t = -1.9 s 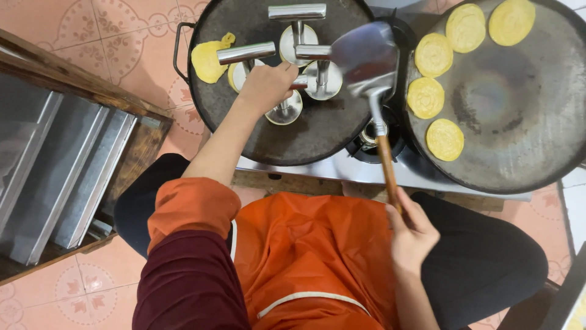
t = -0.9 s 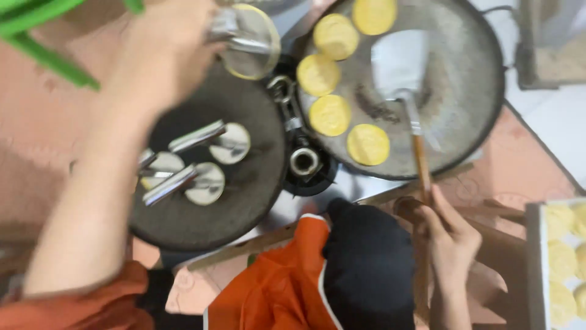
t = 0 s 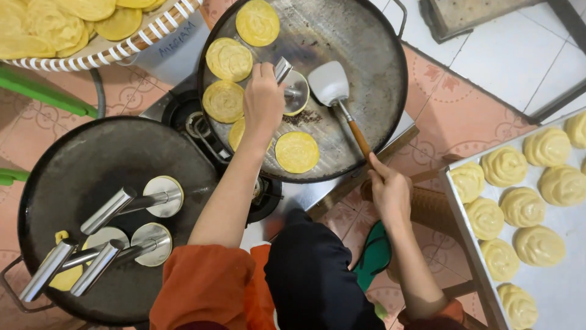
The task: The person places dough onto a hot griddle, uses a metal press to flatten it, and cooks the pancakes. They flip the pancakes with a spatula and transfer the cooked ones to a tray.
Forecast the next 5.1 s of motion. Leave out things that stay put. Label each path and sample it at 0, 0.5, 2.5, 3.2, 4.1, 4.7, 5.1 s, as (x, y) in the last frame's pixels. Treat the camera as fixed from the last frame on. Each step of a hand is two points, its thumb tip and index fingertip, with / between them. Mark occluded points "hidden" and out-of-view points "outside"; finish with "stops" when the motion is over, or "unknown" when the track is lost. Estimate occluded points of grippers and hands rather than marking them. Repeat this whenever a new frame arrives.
metal spatula with wooden handle: (340, 103) (321, 102) (289, 49) (267, 129) (329, 117) (345, 109) (337, 107)
steel T-handled press: (288, 87) (274, 86) outside (95, 196) (92, 200) stops
steel T-handled press: (142, 202) (142, 202) (142, 202) (142, 202) (275, 102) (299, 94) (297, 96)
round yellow pancake: (295, 97) (285, 96) (291, 15) (300, 18) stops
left hand: (285, 86)/(273, 73) (268, 82)/(255, 72) outside (97, 184)/(67, 174) (278, 103)/(264, 92) (303, 95)/(287, 85) (302, 95)/(288, 85)
right hand: (371, 175)/(371, 156) (371, 156)/(362, 139) (347, 95)/(312, 60) (338, 197)/(334, 173) (373, 197)/(373, 177) (385, 178)/(383, 162) (380, 170)/(378, 155)

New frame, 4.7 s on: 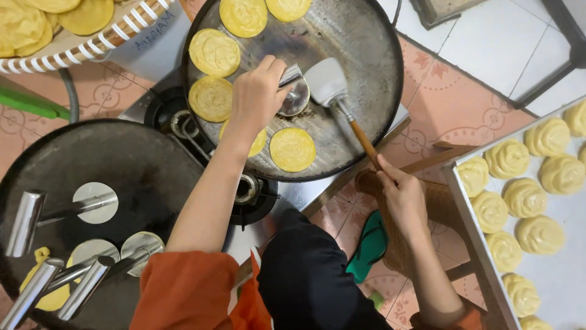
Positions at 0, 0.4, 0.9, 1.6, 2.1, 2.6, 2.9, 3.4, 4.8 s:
metal spatula with wooden handle: (340, 103) (331, 100) (324, 97) (327, 92) (337, 81) (362, 23) (316, 61) (283, 96) (336, 108)
steel T-handled press: (291, 88) (289, 90) (280, 88) (98, 314) outside (97, 254) (120, 194) (117, 201) (117, 201)
steel T-handled press: (121, 266) (121, 266) (121, 266) (121, 266) (121, 266) (121, 266) (121, 266) (123, 268) (298, 96)
round yellow pancake: hidden hidden hidden (287, 65) (297, 77) (328, 14) stops
left hand: (295, 89)/(279, 79) (294, 89)/(280, 79) (284, 89)/(270, 79) outside outside (80, 266)/(62, 269) (112, 192)/(106, 184) (136, 240)/(116, 232) (298, 88)/(294, 83)
right hand: (383, 173)/(380, 156) (378, 164)/(374, 148) (373, 157)/(370, 142) (370, 174)/(363, 155) (387, 138)/(382, 122) (404, 85)/(398, 67) (373, 139)/(365, 141) (351, 204)/(351, 174) (387, 164)/(382, 151)

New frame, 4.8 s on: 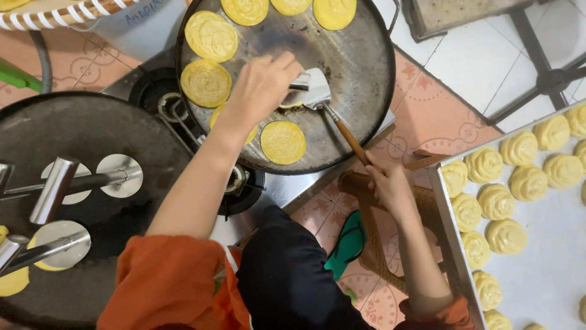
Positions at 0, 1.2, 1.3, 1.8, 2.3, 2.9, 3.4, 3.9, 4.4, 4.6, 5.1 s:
metal spatula with wooden handle: (327, 107) (345, 79) (363, 66) (371, 53) (285, 92) (302, 97) (360, 99) (342, 104) (332, 110) (344, 127) (328, 107)
steel T-handled press: (291, 90) (106, 321) (111, 319) (104, 248) (82, 237) stops
steel T-handled press: (38, 252) (38, 252) (38, 252) (30, 250) (20, 248) outside (291, 106) (299, 105) (229, 96) (101, 206) outside
round yellow pancake: (291, 103) (321, 66) (339, 52) (355, 43) stops
round yellow pancake: (44, 260) (44, 260) (44, 260) hidden hidden outside (300, 87) (292, 99) (282, 111) (282, 111) (262, 75)
left hand: (292, 82)/(288, 77) outside outside (110, 243)/(90, 238) (53, 227)/(24, 213) outside (294, 102)/(297, 103) (303, 105)/(302, 112) (229, 107)/(231, 116) (97, 246)/(118, 236) outside
right hand: (372, 166)/(367, 153) (378, 143)/(370, 123) (392, 132)/(382, 116) (398, 123)/(390, 101) (340, 188)/(336, 164) (350, 194)/(348, 176) (378, 195)/(384, 174) (374, 179)/(374, 161) (372, 175)/(370, 157) (385, 188)/(376, 167) (371, 175)/(368, 157)

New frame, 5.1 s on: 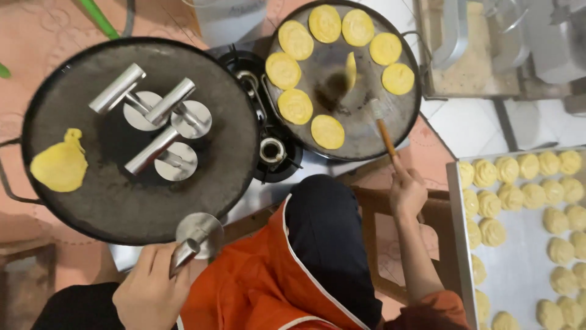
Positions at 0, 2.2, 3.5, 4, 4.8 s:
metal spatula with wooden handle: (377, 115) (275, 132) (108, 159) (91, 168) (531, 329)
steel T-handled press: (192, 245) (81, 158) stops
round yellow pancake: (351, 72) (365, 106) stops
irregular flat dough piece: (60, 165) hidden (48, 165) (37, 172) hidden
right hand: (398, 174)/(398, 159) (376, 222)/(354, 192) (194, 201)/(180, 183) (185, 206)/(163, 189) outside

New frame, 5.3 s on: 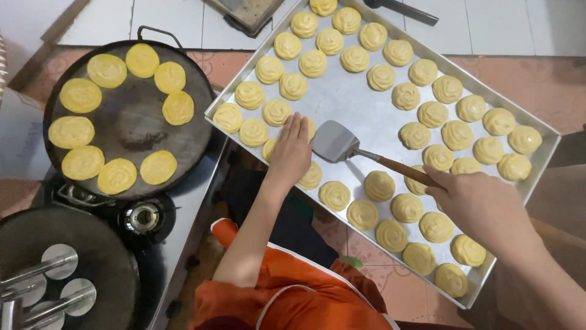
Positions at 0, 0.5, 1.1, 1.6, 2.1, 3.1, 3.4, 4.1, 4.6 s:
metal spatula with wooden handle: (361, 152) (361, 154) (382, 108) (362, 50) (334, 100) hidden hidden hidden hidden
coiled dough ball: (305, 128) (305, 126) (293, 85) (293, 48) (288, 68) outside outside outside outside
coiled dough ball: (293, 85) (293, 85) (283, 84) (296, 56) (294, 79) (111, 311) outside (82, 305) (82, 305)
coiled dough ball: (313, 63) (313, 63) (313, 63) (306, 72) (299, 83) (145, 258) (83, 256) stops
left hand: (310, 143)/(304, 118) (311, 138)/(307, 113) (289, 78)/(288, 72) (289, 38)/(281, 38) (291, 72)/(273, 55) outside outside outside outside
right hand: (427, 185)/(427, 176) (429, 192)/(427, 177) (464, 154)/(456, 133) (459, 100)/(440, 78) (408, 137)/(399, 121) (139, 267)/(126, 251) (106, 271)/(89, 265) (97, 294)/(85, 286) (38, 309)/(23, 309)

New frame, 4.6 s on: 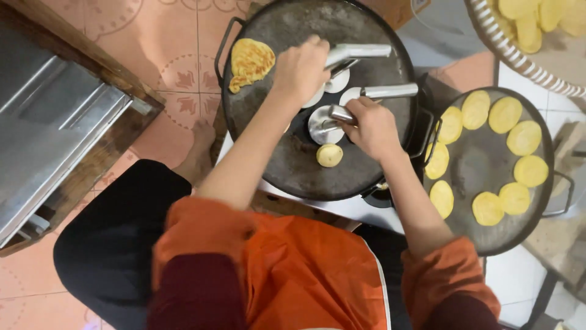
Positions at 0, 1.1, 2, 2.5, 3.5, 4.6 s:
steel T-handled press: (344, 66) (344, 66) (344, 66) (344, 66) (344, 66) (422, 97)
steel T-handled press: (368, 96) (368, 96) (368, 96) (375, 89) (355, 103) (348, 98)
steel T-handled press: (331, 120) (297, 82) (304, 87) stops
steel T-handled press: (309, 84) (145, 120) (175, 126) (191, 131) (185, 133) (177, 128)
left hand: (324, 71)/(318, 63) (138, 133)/(122, 128) (162, 136)/(148, 133) (174, 135)/(161, 141) (169, 136)/(156, 143) (159, 143)/(153, 144)
right hand: (345, 124)/(352, 115) (313, 72)/(318, 69) (325, 80)/(337, 58) (383, 91)/(390, 87) (371, 92)/(377, 96) (461, 89)/(472, 68)

